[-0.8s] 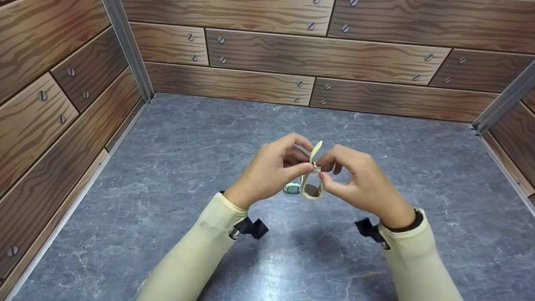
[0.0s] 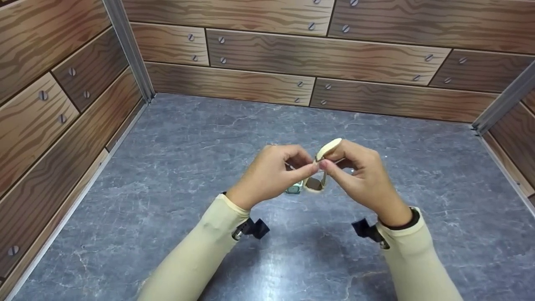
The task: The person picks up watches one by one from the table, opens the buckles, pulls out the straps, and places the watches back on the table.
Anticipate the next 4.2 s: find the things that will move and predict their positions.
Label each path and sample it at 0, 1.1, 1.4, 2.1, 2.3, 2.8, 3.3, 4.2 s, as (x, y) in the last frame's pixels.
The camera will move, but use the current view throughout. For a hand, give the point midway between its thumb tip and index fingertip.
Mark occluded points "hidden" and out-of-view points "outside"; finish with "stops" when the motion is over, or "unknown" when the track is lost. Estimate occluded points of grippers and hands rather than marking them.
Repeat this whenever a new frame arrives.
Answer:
left hand: (324, 170) (326, 169) (325, 170) (326, 168) (325, 170) (324, 171) (320, 164) (312, 157)
right hand: (329, 169) (332, 169) (332, 170) (332, 169) (330, 172) (335, 166) (338, 161) (338, 160)

